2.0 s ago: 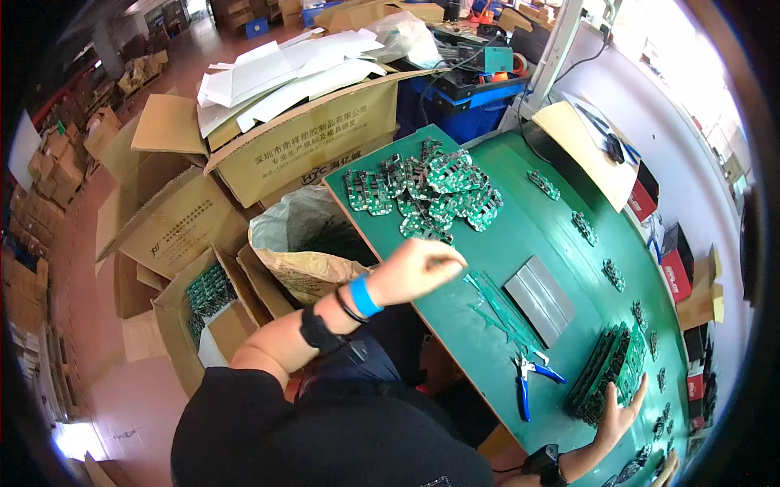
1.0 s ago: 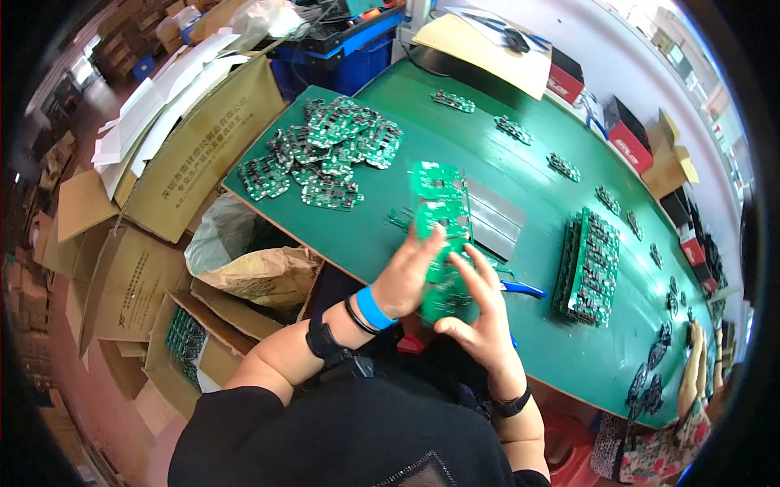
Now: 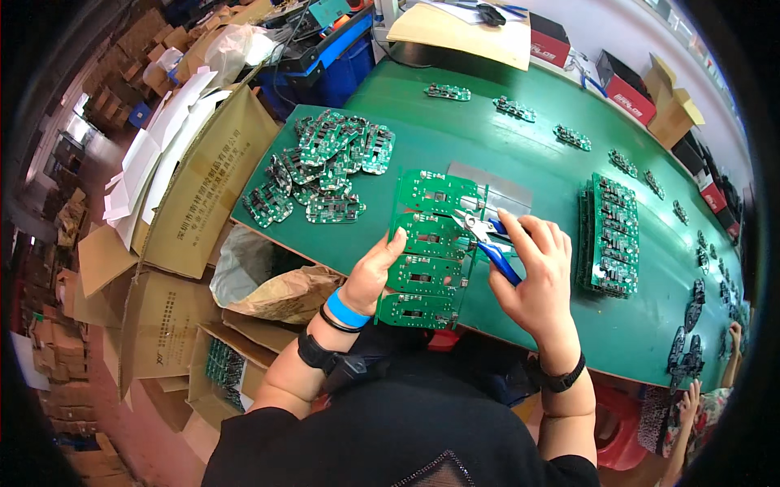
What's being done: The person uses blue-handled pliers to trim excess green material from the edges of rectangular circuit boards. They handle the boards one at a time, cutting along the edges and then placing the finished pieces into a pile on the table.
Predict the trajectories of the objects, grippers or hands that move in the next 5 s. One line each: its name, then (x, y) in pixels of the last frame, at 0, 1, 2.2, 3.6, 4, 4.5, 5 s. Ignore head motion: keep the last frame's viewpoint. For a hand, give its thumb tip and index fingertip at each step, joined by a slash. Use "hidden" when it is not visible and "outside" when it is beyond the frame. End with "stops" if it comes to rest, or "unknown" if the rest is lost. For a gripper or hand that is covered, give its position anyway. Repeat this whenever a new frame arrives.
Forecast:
blue-handled pliers: (487, 240) (492, 235) (495, 255) (480, 255) (480, 256) (497, 248) (511, 246)
green four-board circuit panel: (429, 250) (435, 255) (416, 251) (435, 244) (434, 250) (412, 249) (415, 232)
left hand: (402, 228)/(433, 218) (410, 239)/(432, 220) (374, 216)/(433, 214) (402, 220)/(427, 202) (401, 221)/(431, 212) (369, 212)/(433, 214) (367, 200)/(427, 196)
right hand: (500, 269)/(505, 216) (509, 268)/(509, 212) (501, 281)/(508, 236) (494, 285)/(496, 232) (498, 280)/(491, 232) (507, 276)/(511, 230) (517, 274)/(529, 226)

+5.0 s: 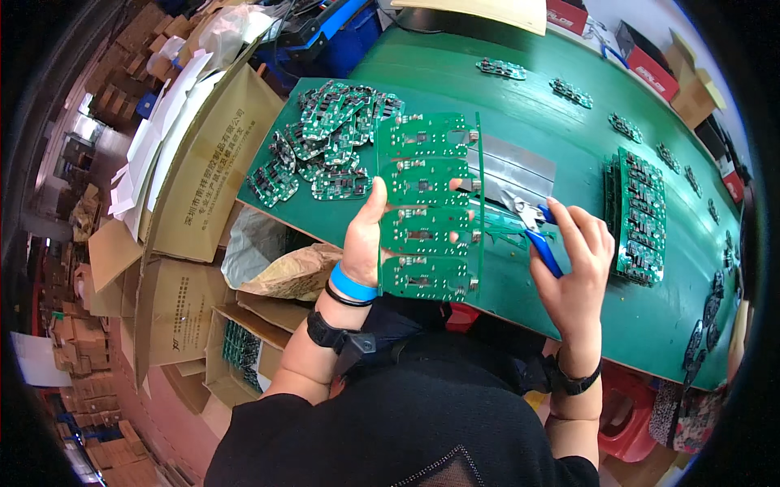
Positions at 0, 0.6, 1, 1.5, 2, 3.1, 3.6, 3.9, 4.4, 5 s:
blue-handled pliers: (534, 224) (479, 245) (481, 242) (480, 242) (479, 241) (479, 235) (477, 234) (476, 232) (514, 216) (521, 212)
green four-board circuit panel: (429, 207) (440, 193) (440, 192) (441, 191) (441, 191) (439, 187) (437, 186) (435, 185) (412, 193) (423, 189)
left hand: (375, 173)/(441, 167) (396, 163)/(442, 156) unknown
right hand: (541, 255)/(554, 202) (497, 274)/(498, 216) (498, 273)/(499, 216) (498, 273)/(500, 215) (500, 272)/(498, 213) (497, 266)/(496, 209) (495, 263)/(493, 207) (494, 260)/(491, 206) (523, 242)/(530, 194) (524, 234)/(536, 189)

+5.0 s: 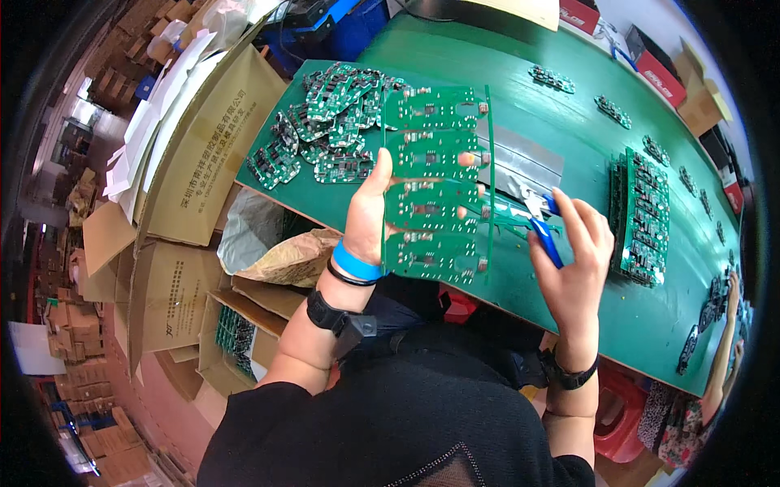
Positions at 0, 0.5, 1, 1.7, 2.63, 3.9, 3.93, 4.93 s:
blue-handled pliers: (537, 215) (478, 248) (477, 243) (518, 216) (482, 246) (468, 234) (468, 234) (503, 215)
green four-board circuit panel: (436, 183) (435, 158) (432, 154) (429, 202) (421, 154) (414, 146) (414, 147) (420, 197)
left hand: (381, 144)/(454, 144) (384, 120)/(444, 122) (387, 118)/(442, 119) (379, 162)/(446, 160) (370, 124)/(433, 124) (361, 117)/(427, 116) (361, 117)/(427, 116) (373, 159)/(440, 160)
right hand: (538, 239)/(556, 193) (498, 279)/(498, 220) (500, 272)/(494, 217) (525, 243)/(535, 198) (498, 278)/(501, 222) (487, 268)/(487, 212) (487, 268)/(487, 213) (511, 245)/(526, 196)

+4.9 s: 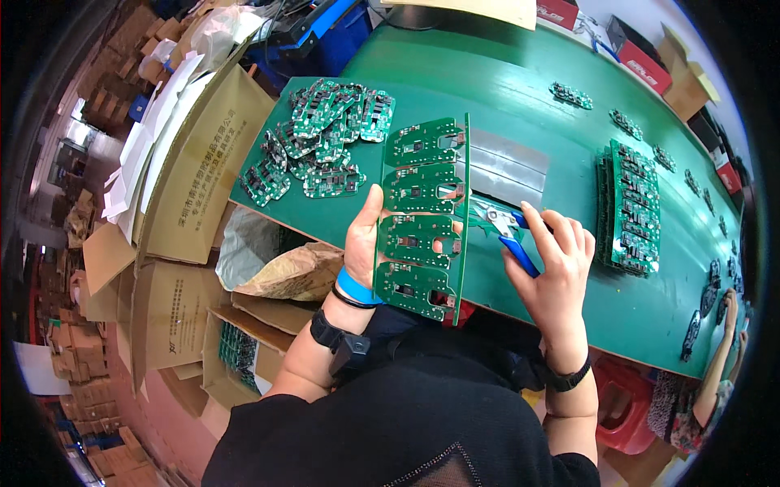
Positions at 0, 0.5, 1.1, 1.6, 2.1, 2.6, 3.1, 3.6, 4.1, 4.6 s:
blue-handled pliers: (507, 231) (549, 256) stops
green four-board circuit panel: (423, 217) (465, 241) (497, 116) (511, 131) (520, 135) (496, 111) (470, 115) (483, 133) (501, 126) (509, 127)
thin green edge strip: hidden hidden hidden hidden hidden (514, 148) (484, 214) hidden hidden hidden
left hand: (373, 182)/(440, 177) (409, 185)/(482, 198) (473, 114)/(491, 84) (512, 122)/(533, 110) (537, 130)/(547, 111) (526, 90)/(523, 86) (493, 75)/(489, 87) (506, 72)/(507, 104) (500, 107)/(498, 101) (511, 93)/(500, 89)
right hand: (516, 258)/(529, 210) (526, 266)/(538, 230) (494, 233)/(496, 227) (491, 218)/(492, 219) (520, 212)/(512, 206) (562, 169)/(573, 158) (555, 214)/(557, 193) (538, 143)/(540, 129) (535, 121)/(542, 113) (543, 108)/(550, 103)

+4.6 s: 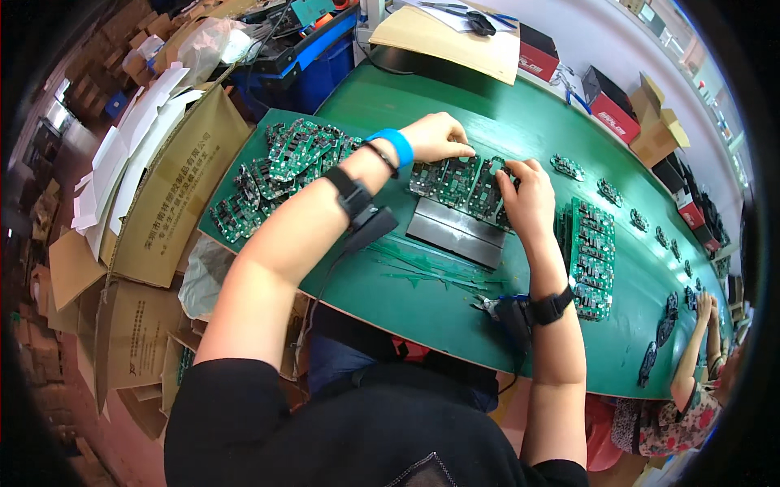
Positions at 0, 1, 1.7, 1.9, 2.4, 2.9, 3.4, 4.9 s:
green four-board circuit panel: (592, 258) (592, 258) (592, 258) (592, 258) (592, 258) (592, 258) (592, 258) (600, 231)
small green circuit board: hidden (520, 141) (540, 140) stops
small green circuit board: hidden (522, 125) (478, 111) stops
small green circuit board: hidden (510, 235) (524, 227) (533, 222) (411, 82) (409, 87) (406, 93) (406, 93)
small green circuit board: hidden hidden hidden hidden (550, 236) (537, 240) (532, 249) (234, 210)
thin green edge strip: hidden (477, 317) (485, 305) (485, 297) (479, 276) hidden hidden hidden
left hand: (472, 158)/(461, 151) (507, 111)/(496, 116) (439, 71)/(429, 82) (513, 136)/(518, 138) (410, 74)/(405, 66) (434, 91)/(423, 91) (455, 262)/(459, 242) (252, 218)/(232, 202)
right hand: (500, 175)/(507, 169) (509, 233)/(515, 219) (517, 232)/(525, 219) (525, 232)/(534, 218) (526, 221)/(535, 206) (533, 229)/(535, 200) (545, 225)/(544, 196) (582, 278)/(623, 238)

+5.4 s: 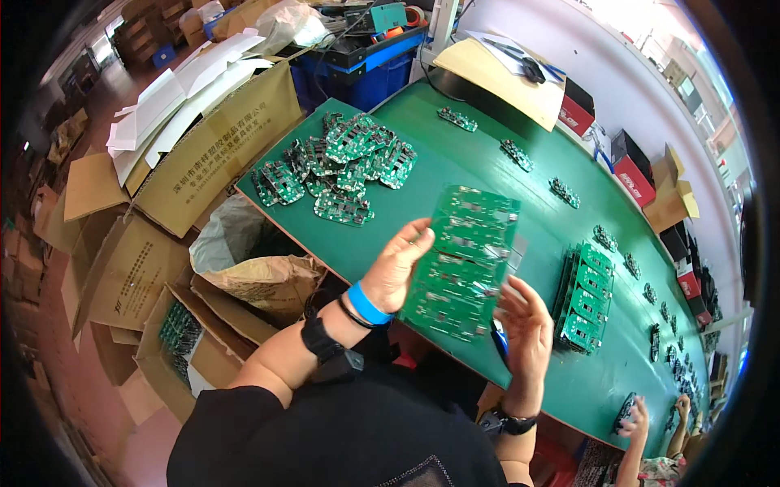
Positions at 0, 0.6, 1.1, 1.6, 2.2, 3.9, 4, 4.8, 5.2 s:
blue-handled pliers: (500, 341) (539, 325) (468, 240) (478, 246) (480, 248) (483, 251) (483, 251) (470, 259) (463, 260)
green four-board circuit panel: (462, 262) (415, 239) (410, 250) (423, 259) (426, 260) (428, 261) (427, 261) (399, 248) (421, 237)
left hand: (430, 230)/(444, 221) (387, 217)/(418, 217) (388, 237)/(405, 214) (401, 249)/(420, 227) (404, 254)/(420, 227) (408, 254)/(422, 226) (406, 254)/(420, 226) (360, 208)/(414, 208) (387, 209)/(417, 202)
right hand: (517, 320)/(516, 279) (526, 342)/(538, 312) (476, 271)/(487, 219) (483, 278)/(499, 227) (487, 283)/(500, 233) (485, 283)/(501, 240) (485, 282)/(502, 241) (475, 285)/(485, 244) (472, 288)/(485, 239)

